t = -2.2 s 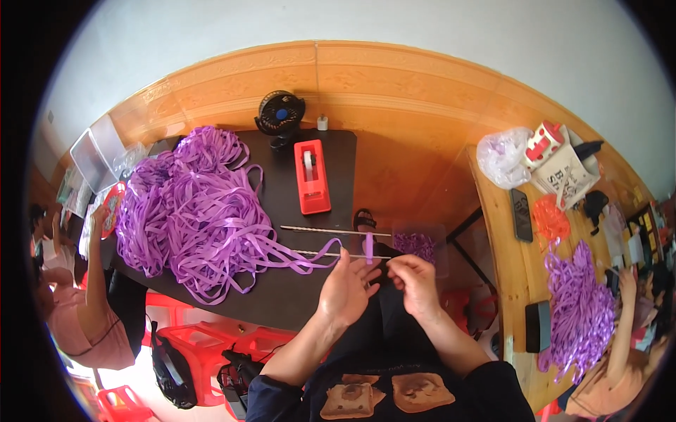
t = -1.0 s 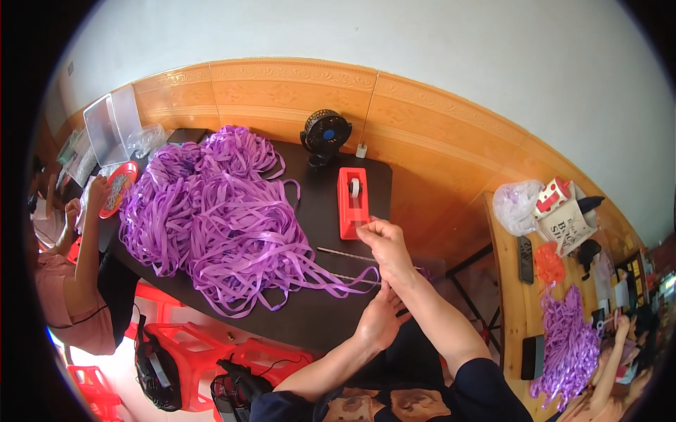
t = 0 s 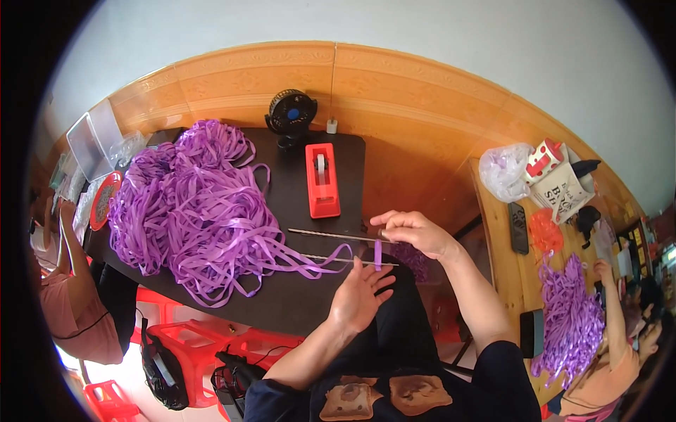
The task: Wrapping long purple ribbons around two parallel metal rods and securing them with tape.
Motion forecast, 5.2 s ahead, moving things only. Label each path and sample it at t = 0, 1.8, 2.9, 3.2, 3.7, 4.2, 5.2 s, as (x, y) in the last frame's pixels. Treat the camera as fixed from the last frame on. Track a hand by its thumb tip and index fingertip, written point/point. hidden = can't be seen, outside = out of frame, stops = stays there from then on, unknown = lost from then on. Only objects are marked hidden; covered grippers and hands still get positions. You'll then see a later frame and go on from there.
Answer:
right hand: (386, 235)/(386, 241) (371, 253)/(386, 252) (375, 261)/(370, 260) (371, 259)/(366, 261) (376, 255)/(370, 241) (381, 253)/(384, 227) (396, 234)/(372, 229)

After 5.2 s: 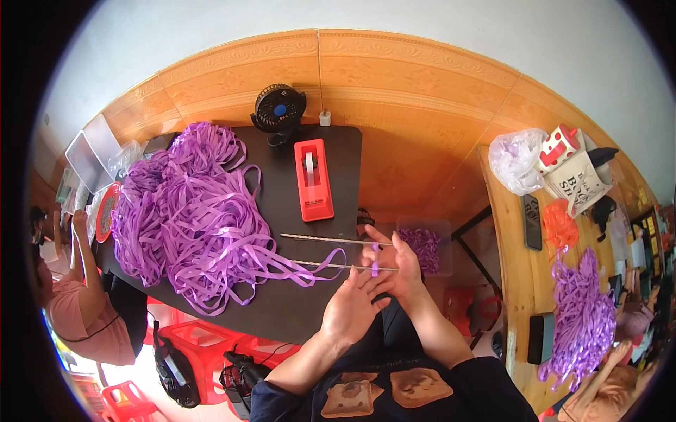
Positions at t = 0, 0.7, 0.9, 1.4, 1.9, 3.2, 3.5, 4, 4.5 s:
purple ribbon loop: (375, 262) (373, 260) (372, 259) (374, 257) (432, 249) (395, 323) (391, 330) (389, 312) (388, 333)
left hand: (350, 269)/(382, 269) (346, 268)/(378, 269) (345, 270)/(378, 270) (365, 277)/(382, 270) (347, 287)/(338, 270) (394, 320)/(400, 328) (384, 318)/(398, 325) (391, 330)/(396, 329) (389, 345)/(390, 334)
right hand: (394, 234)/(368, 229) (376, 254)/(369, 225) (376, 258)/(361, 230) (395, 251)/(372, 225) (437, 232)/(431, 224) (402, 328)/(399, 314) (415, 308)/(413, 305) (420, 316)/(410, 300) (403, 332)/(398, 330)

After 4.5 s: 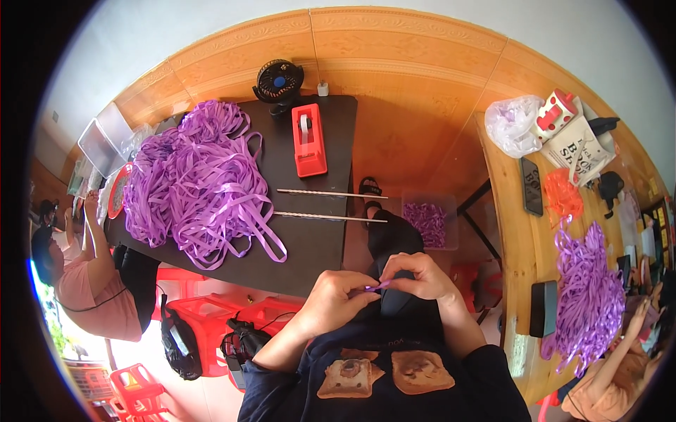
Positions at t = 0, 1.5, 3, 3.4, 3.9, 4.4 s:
purple ribbon loop: (377, 286) (369, 227) (358, 252) (363, 255) (374, 260) (378, 259)
left hand: (376, 296)/(378, 285) (372, 251)/(376, 249) (351, 317)/(353, 312) (363, 301)/(364, 298) (376, 251)/(375, 248) (370, 213)/(371, 210)
right hand: (394, 288)/(388, 283) (364, 224)/(364, 221) (353, 319)/(352, 314) (359, 325)/(359, 320) (374, 327)/(376, 325) (376, 326)/(377, 324)

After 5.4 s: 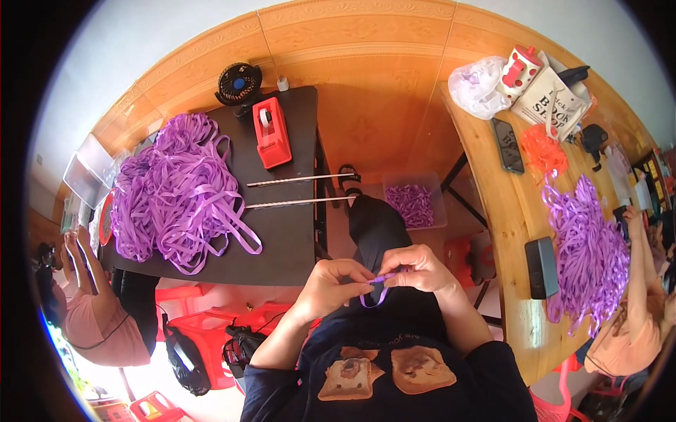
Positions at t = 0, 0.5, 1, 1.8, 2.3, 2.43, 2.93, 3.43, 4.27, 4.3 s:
purple ribbon loop: (376, 287) (374, 290) (378, 287) (381, 280) (370, 277) (365, 277) (350, 278) (366, 268) (349, 187) (346, 186)
left hand: (368, 288)/(369, 287) (366, 280)/(372, 291) (371, 291)/(378, 299) (360, 287)/(368, 281) (365, 291)/(372, 295) (365, 290)/(370, 297) (367, 298)/(360, 297) (361, 290)/(370, 287) (350, 214)/(354, 210) (347, 214)/(352, 209)
right hand: (387, 286)/(383, 279) (388, 284)/(387, 280) (387, 294)/(381, 287) (391, 289)/(386, 274) (386, 284)/(380, 276) (380, 289)/(373, 280) (375, 291)/(373, 285) (392, 271)/(387, 266) (349, 166)/(346, 157) (345, 166)/(343, 156)

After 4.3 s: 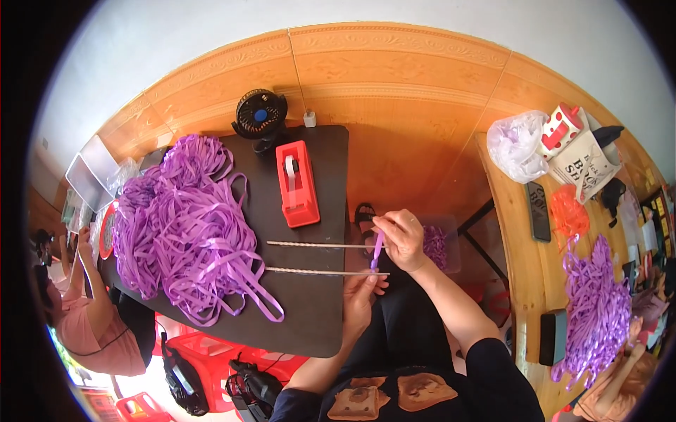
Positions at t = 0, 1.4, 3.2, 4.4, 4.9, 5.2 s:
purple ribbon loop: (377, 250) (360, 300) (368, 305) (371, 287) (369, 268) (368, 267)
left hand: (375, 277)/(379, 272) (358, 349)/(364, 344) (368, 340)/(367, 336) (375, 315)/(364, 295) (370, 269)/(378, 270) (368, 276)/(377, 274)
right hand: (378, 229)/(378, 220) (359, 360)/(357, 365) (386, 309)/(378, 302) (383, 350)/(376, 342) stops

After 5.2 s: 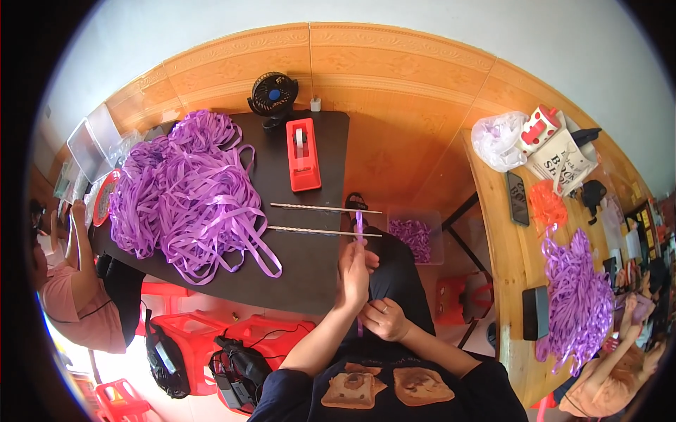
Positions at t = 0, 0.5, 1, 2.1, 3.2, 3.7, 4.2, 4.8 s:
purple ribbon loop: (359, 237) (357, 241) (357, 243) (353, 245) (360, 187) (357, 229) (355, 232) (355, 248)
left hand: (359, 245)/(368, 245) (356, 267)/(367, 269) (353, 273)/(365, 274) (348, 278)/(364, 288) (354, 170)/(363, 171) (363, 301)/(360, 287) (358, 253)/(366, 254) (356, 291)/(365, 292)
right hand: (367, 321)/(362, 314) (381, 263)/(379, 258) (359, 243)/(350, 242) (366, 221)/(353, 223) (354, 179)/(357, 189) (359, 235)/(358, 240) (361, 270)/(363, 276) (384, 273)/(381, 268)

